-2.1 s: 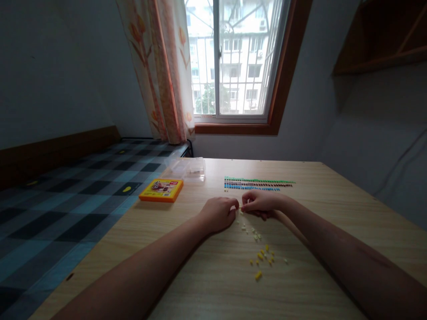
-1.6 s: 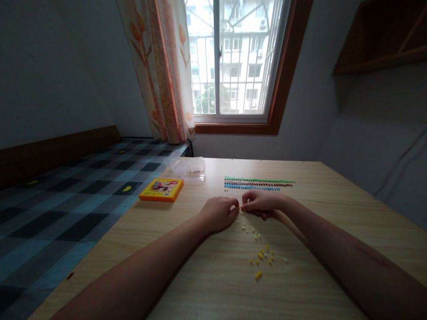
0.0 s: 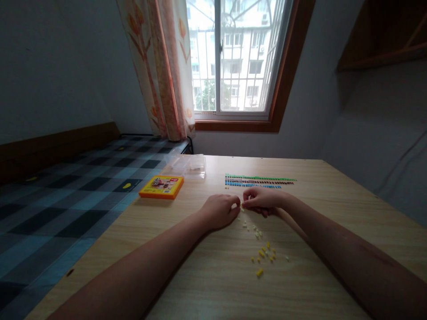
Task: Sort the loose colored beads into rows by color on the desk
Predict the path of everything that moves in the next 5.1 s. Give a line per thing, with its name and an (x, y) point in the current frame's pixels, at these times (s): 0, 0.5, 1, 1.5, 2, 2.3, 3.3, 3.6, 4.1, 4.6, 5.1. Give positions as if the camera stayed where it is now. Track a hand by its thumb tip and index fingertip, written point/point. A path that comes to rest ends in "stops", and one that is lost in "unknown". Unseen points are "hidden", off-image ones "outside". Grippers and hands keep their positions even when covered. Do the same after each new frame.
small pale yellow bead: hidden hidden hidden hidden hidden hidden hidden (245, 204) (241, 194) (243, 194) (239, 193)
left hand: (239, 209)/(239, 209) (238, 209)/(239, 208) (233, 207)/(237, 206) (232, 213)/(233, 211) (233, 220)/(230, 214) (234, 219)/(229, 214) (235, 217)/(227, 215) (235, 216)/(227, 215) stops
right hand: (241, 206)/(248, 207) (241, 206)/(247, 207) (241, 208)/(248, 207) (248, 213)/(250, 207) (242, 211)/(250, 208) (243, 213)/(251, 210) (253, 219)/(252, 213) (249, 208)/(247, 208) (247, 190)/(242, 189) (248, 194)/(243, 196) (245, 195)/(238, 194)

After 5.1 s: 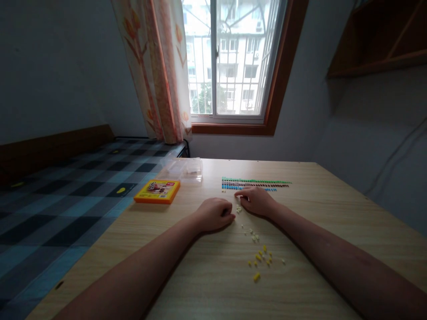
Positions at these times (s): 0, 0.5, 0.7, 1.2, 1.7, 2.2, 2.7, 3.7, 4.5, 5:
small pale yellow bead: (236, 196) (231, 196) (230, 195) (229, 194) (227, 193) stops
left hand: (233, 217)/(225, 219) (231, 213)/(223, 217) (229, 207)/(221, 212) (223, 196)/(216, 204) (222, 194)/(215, 203) stops
right hand: (242, 198)/(235, 198) (243, 196)/(231, 194) (242, 198)/(231, 195) (238, 198)/(229, 195) (234, 197)/(226, 191) (234, 197)/(225, 189) (236, 197)/(226, 191) (243, 200)/(235, 204) (236, 197)/(234, 198) (235, 196)/(232, 197)

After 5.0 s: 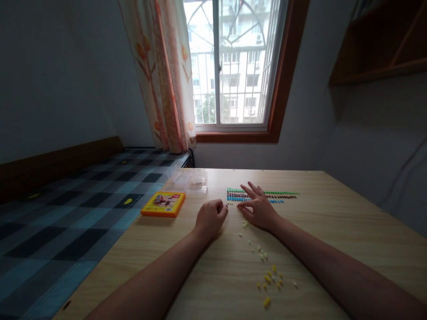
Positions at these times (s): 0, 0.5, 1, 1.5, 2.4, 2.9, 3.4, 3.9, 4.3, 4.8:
small pale yellow bead: hidden hidden hidden (243, 218) (242, 207) (242, 209) (241, 206) (237, 204) stops
left hand: (225, 206)/(220, 216) (225, 206)/(220, 215) (224, 206)/(219, 215) (225, 206)/(220, 215) (225, 206)/(220, 216) (226, 207)/(220, 216) (226, 207)/(220, 217) (226, 207)/(220, 216) (226, 207)/(220, 216) (232, 215)/(223, 221)
right hand: (242, 208)/(238, 208) (240, 205)/(236, 204) (243, 206)/(237, 205) (244, 218)/(243, 218) (245, 206)/(242, 207) (244, 207)/(242, 209) (247, 206)/(241, 207) (245, 205)/(236, 203) (247, 205)/(237, 203) (253, 219)/(246, 216)

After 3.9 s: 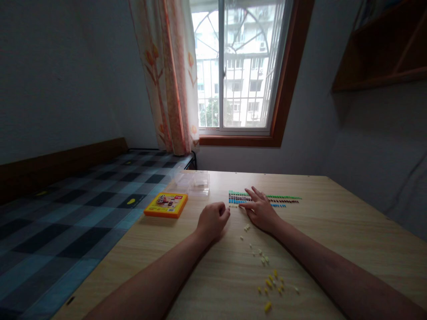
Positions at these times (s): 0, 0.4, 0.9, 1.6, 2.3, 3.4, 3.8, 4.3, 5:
left hand: (228, 210)/(222, 219) (228, 210)/(222, 218) (233, 218)/(225, 224) (233, 219)/(226, 225) (234, 219)/(226, 225) (235, 222)/(228, 228) (236, 225)/(228, 230) (236, 226)/(229, 230) (237, 226)/(232, 228)
right hand: (247, 208)/(238, 206) (249, 208)/(239, 206) (255, 223)/(248, 220) (247, 216)/(249, 217) (250, 215)/(247, 217) (248, 211)/(247, 214) stops

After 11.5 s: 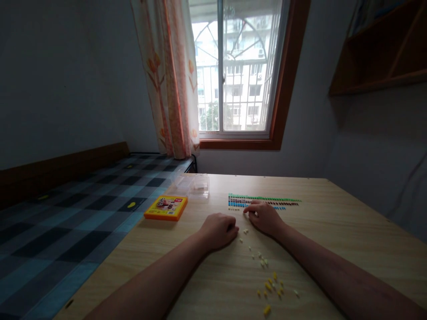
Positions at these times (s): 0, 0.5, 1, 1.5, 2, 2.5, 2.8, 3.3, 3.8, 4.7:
small pale yellow bead: hidden hidden (245, 230) (244, 229) (244, 222) (243, 219) (245, 213) stops
right hand: (251, 212)/(243, 214) (248, 212)/(241, 210) (248, 212)/(241, 210) (246, 228)/(248, 225) (245, 222)/(246, 222) (244, 219)/(244, 220) (246, 214)/(246, 216) stops

